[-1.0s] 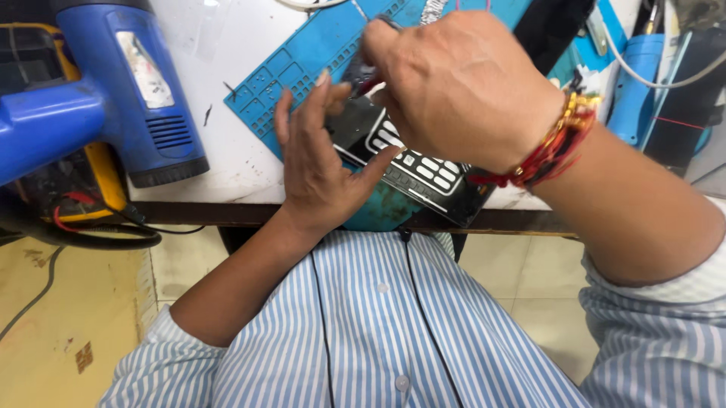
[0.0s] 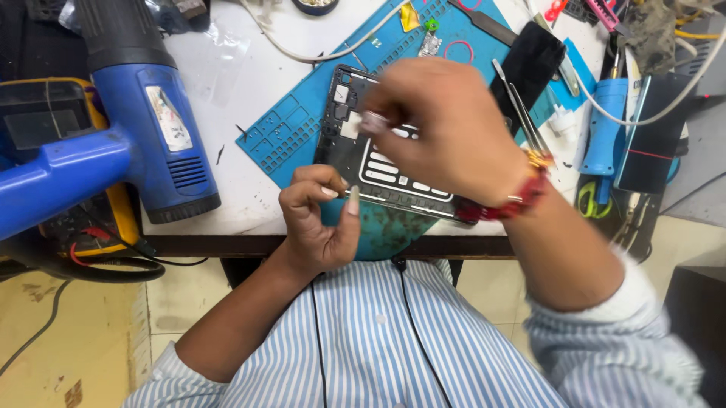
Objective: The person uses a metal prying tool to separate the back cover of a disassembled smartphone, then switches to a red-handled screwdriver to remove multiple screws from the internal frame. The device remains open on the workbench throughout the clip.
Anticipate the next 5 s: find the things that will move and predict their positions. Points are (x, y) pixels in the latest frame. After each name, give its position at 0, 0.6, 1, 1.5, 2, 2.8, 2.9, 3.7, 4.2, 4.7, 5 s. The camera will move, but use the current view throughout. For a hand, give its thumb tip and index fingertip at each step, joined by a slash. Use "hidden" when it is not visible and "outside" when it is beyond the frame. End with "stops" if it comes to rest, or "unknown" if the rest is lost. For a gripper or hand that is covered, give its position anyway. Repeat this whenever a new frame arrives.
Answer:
red precision screwdriver: (372, 122) (438, 166) (442, 170) (439, 181) (438, 188) (431, 187) (431, 188) (543, 162) (537, 154) (536, 150) (521, 156)
left hand: (357, 200)/(329, 190) (379, 199)/(371, 164) (383, 192)/(378, 181) (381, 190)/(379, 180) (380, 188)/(379, 177) (381, 189)/(379, 179) (381, 189)/(379, 179) (398, 203)/(384, 169) (396, 198)/(384, 168) stops
right hand: (369, 125)/(374, 110) (440, 172)/(463, 142) (448, 172)/(471, 141) (439, 186)/(468, 151) (436, 190)/(463, 158) (427, 194)/(452, 165) (427, 194)/(452, 165) (542, 163)/(583, 152) (523, 154)/(552, 147) (528, 145)/(557, 151) (522, 158)/(549, 153)

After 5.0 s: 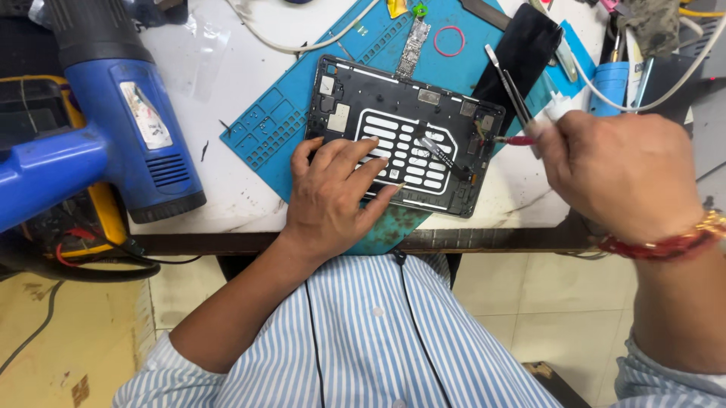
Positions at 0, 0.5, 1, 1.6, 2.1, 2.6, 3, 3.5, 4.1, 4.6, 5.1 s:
red precision screwdriver: (523, 141) (535, 133) (285, 108) (442, 160) (461, 170) (454, 164) (457, 172) (451, 176) (443, 182) (450, 204) (422, 208)
left hand: (392, 189)/(380, 160) (391, 198)/(381, 175) (394, 225)/(384, 208) (393, 177)/(386, 148) (399, 183)/(376, 131) (394, 183)/(379, 148) (390, 185)/(384, 173) (386, 187)/(378, 181) (390, 186)/(380, 183) (369, 183)/(371, 162) (353, 176)/(362, 158)
right hand: (524, 143)/(552, 137) (508, 130)/(527, 134) (284, 114)/(273, 88) (451, 161)/(469, 133) (464, 177)/(492, 155) (456, 169)/(482, 150) (466, 169)/(488, 149) (461, 176)/(485, 155) (445, 185)/(472, 158) (457, 211)/(474, 186) (424, 211)/(431, 192)

